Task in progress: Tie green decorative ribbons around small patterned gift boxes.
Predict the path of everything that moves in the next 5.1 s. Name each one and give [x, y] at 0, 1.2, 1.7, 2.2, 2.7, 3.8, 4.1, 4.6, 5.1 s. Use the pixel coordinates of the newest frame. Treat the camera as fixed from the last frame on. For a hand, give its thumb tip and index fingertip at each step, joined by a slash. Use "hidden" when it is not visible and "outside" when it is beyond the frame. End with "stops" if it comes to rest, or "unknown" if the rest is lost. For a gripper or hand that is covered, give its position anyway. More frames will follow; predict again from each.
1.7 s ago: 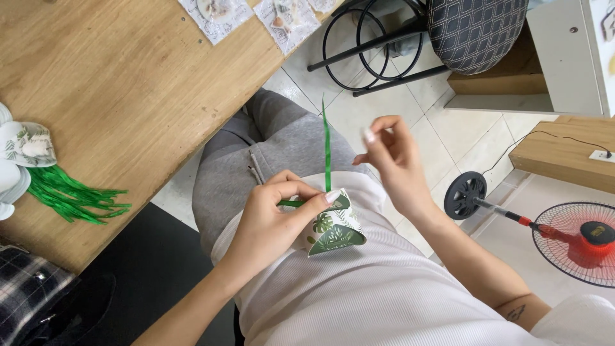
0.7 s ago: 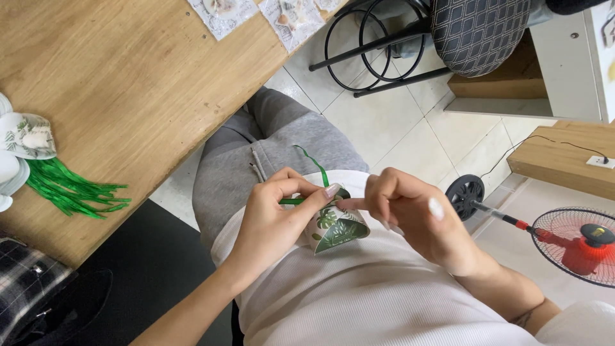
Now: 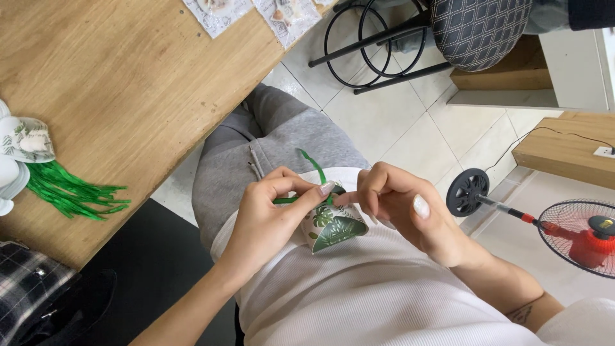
green ribbon: [324, 185] [338, 193] [338, 195] [342, 192] [330, 194] [332, 174] [321, 174] [313, 175] [309, 177]
left hand: [322, 192]/[322, 198] [325, 193]/[325, 195] [327, 192]/[325, 196] [330, 203]/[330, 200] [327, 207]/[327, 197] [330, 194]/[322, 201] [323, 189]/[318, 198] [319, 184]/[316, 195] [320, 184]/[316, 194]
right hand: [423, 198]/[374, 212] [352, 174]/[332, 166] [347, 182]/[349, 190] [350, 181]/[354, 182] [333, 187]/[340, 182] [345, 166]/[349, 154] [495, 141]/[417, 174] [482, 184]/[392, 206] [458, 179]/[382, 191]

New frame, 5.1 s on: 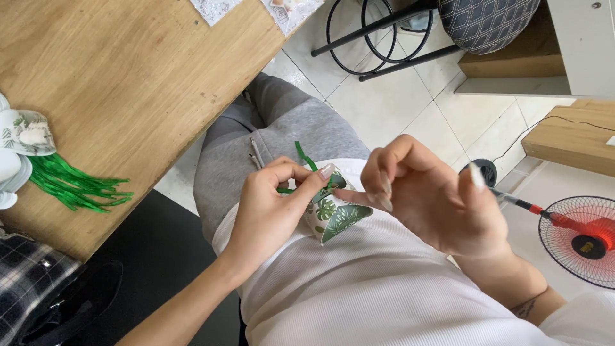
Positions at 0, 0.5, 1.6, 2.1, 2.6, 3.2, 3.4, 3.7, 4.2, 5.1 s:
green ribbon: [314, 170] [317, 169] [324, 186] [339, 179] [337, 181] [336, 181] [337, 182] [333, 177] [333, 170] [332, 181]
left hand: [325, 177]/[321, 187] [323, 175]/[322, 183] [321, 176]/[319, 186] [321, 178]/[318, 185] [319, 179]/[317, 186] [323, 177]/[319, 188] [321, 176]/[318, 188] [322, 176]/[319, 186] [326, 180]/[320, 187] [334, 194]/[329, 173]
right hand: [470, 172]/[389, 184] [476, 154]/[395, 173] [444, 141]/[379, 156] [446, 78]/[426, 93] [373, 156]/[360, 137] [347, 194]/[348, 180] [355, 190]/[357, 182] [357, 181]/[357, 167] [336, 160]/[337, 149] [328, 167]/[329, 165]

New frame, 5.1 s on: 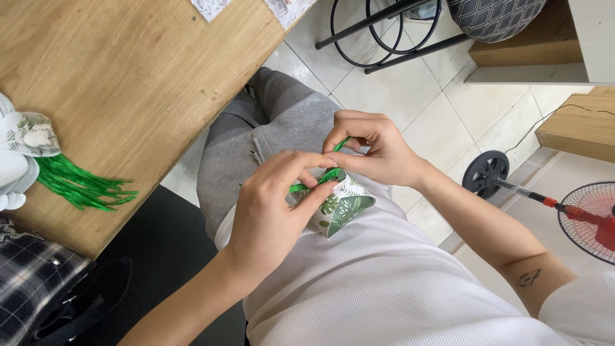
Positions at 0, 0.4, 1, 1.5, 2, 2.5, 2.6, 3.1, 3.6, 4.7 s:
small leaf-patterned gift box: [340, 201] [340, 202] [339, 205] [333, 206] [335, 206] [334, 204] [335, 203] [338, 200] [339, 196] [317, 215]
green ribbon: [332, 173] [330, 176] [328, 171] [326, 184] [304, 172] [291, 190] [289, 190] [320, 187] [320, 183] hidden
left hand: [334, 185]/[328, 164] [333, 188]/[331, 169] [330, 186]/[323, 188] [322, 179]/[319, 185] [327, 178]/[324, 187] [326, 177]/[325, 182] [325, 176]/[324, 180] [326, 172]/[325, 181] [326, 170]/[327, 178] [330, 173]/[333, 180]
right hand: [328, 160]/[329, 158] [325, 158]/[326, 156] [326, 157]/[327, 150] [477, 121]/[398, 168] [476, 154]/[392, 193] [461, 170]/[382, 205] [451, 169]/[382, 200] [468, 142]/[396, 179] [454, 120]/[397, 166] [355, 312]/[356, 221]

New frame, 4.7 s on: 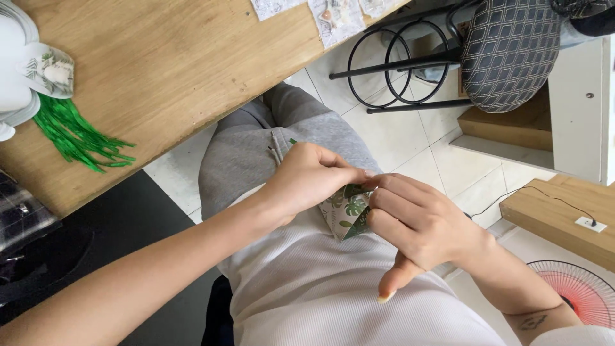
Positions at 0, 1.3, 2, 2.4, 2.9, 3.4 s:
small leaf-patterned gift box: [346, 209] [362, 204] [365, 191] [365, 189] [364, 188] [363, 195]
left hand: [364, 173]/[361, 181] [352, 176]/[347, 186] [346, 175]/[340, 199] [349, 180]/[340, 200] [349, 176]/[342, 194] [353, 176]/[347, 191]
right hand: [377, 305]/[386, 221] [542, 161]/[458, 213] [546, 161]/[460, 219] [543, 164]/[451, 220] [510, 135]/[450, 196] [459, 121]/[428, 186]

